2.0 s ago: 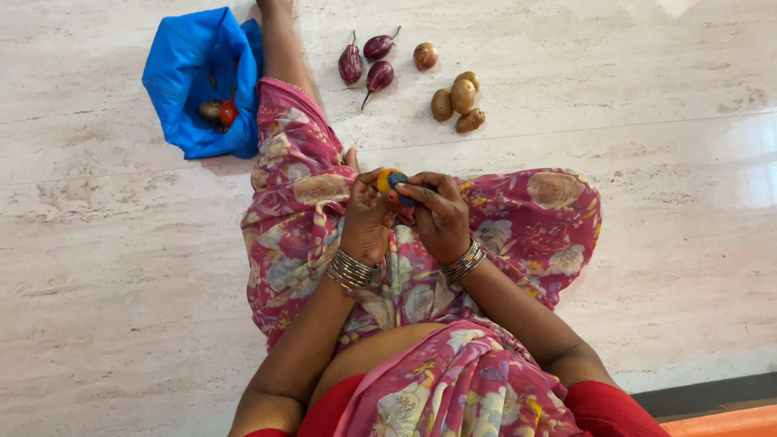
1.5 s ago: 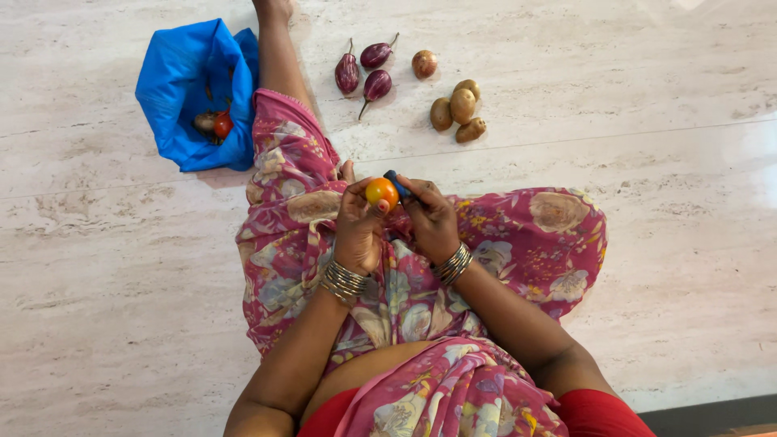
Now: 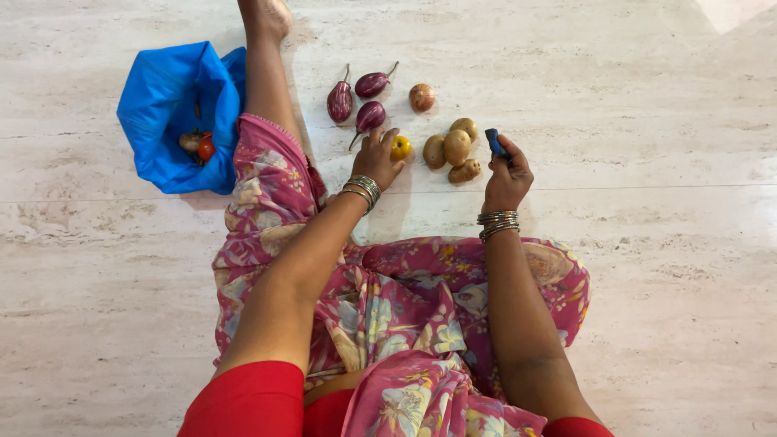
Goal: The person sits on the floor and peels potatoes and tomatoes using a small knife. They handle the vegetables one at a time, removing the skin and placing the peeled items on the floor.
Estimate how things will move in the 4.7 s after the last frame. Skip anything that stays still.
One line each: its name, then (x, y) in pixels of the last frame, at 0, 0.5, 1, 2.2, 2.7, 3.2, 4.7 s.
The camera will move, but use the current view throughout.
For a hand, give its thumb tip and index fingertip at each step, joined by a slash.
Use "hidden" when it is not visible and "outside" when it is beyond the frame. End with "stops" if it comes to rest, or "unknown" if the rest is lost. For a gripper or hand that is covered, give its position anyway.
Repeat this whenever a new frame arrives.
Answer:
yellow-orange tomato: (399, 148) (468, 142) stops
red tomato: (205, 147) hidden hidden (390, 232) (391, 230) (389, 238) (402, 270)
small dark blue folded cloth: (497, 144) (506, 143) (505, 150) (375, 255) (374, 254) (390, 242) (411, 284)
left hand: (402, 165)/(396, 129) (209, 124)/(205, 113) (231, 161)/(229, 157) (381, 213)/(399, 222) (376, 217)/(382, 209) (377, 217)/(391, 213) (384, 247)/(403, 250)
right hand: (497, 156)/(500, 138) (507, 154)/(510, 139) (507, 159)/(508, 143) (396, 263)/(380, 253) (394, 264)/(380, 254) (404, 249)/(392, 237) (427, 292)/(415, 280)

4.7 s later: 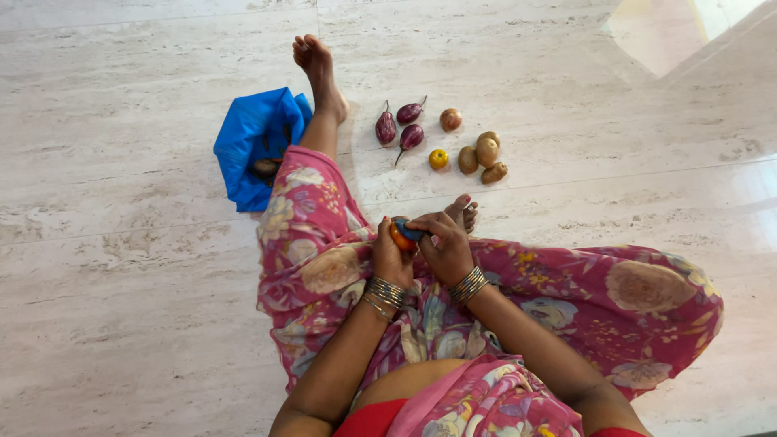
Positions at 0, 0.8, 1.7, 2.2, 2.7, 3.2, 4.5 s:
red tomato: (402, 235) (419, 227) (419, 222) (427, 202) (424, 203) (414, 197) (433, 175)
small dark blue folded cloth: (408, 228) (420, 233) (418, 222) (430, 201) (429, 187) (426, 196) (438, 149)
left hand: (383, 219)/(400, 220) (405, 214)/(423, 218) (408, 204)/(425, 213) (413, 191)/(430, 196) (410, 183)/(426, 190) (401, 183)/(420, 188) (416, 153)/(435, 161)
right hand: (423, 235)/(411, 222) (437, 240)/(423, 228) (433, 234)/(424, 220) (446, 212)/(436, 194) (441, 196)/(430, 183) (435, 209)/(426, 198) (450, 159)/(439, 145)

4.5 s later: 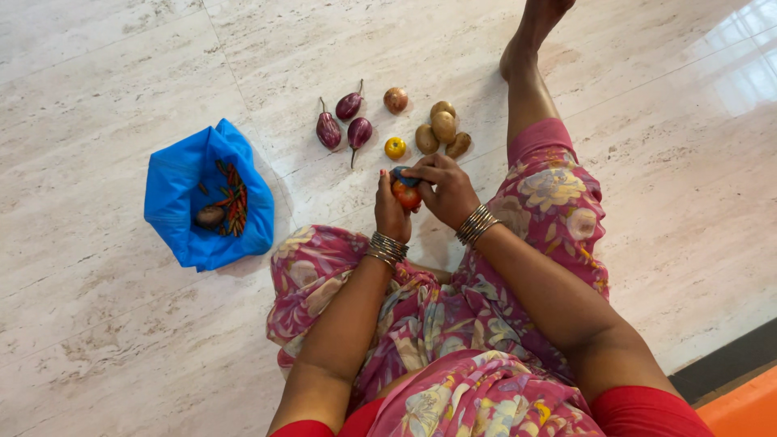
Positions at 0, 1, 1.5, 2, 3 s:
red tomato: (407, 193) (418, 194) (397, 189) (401, 208) (394, 202)
small dark blue folded cloth: (404, 176) (428, 178) (403, 200) stops
left hand: (380, 172)/(404, 174) (411, 185)/(420, 175) (379, 181)/(394, 174) (388, 184)/(409, 199) (379, 183)/(400, 198)
right hand: (421, 184)/(405, 172) (438, 184)/(426, 169) (417, 210)/(397, 207) (422, 199)/(406, 187) (417, 202)/(402, 189)

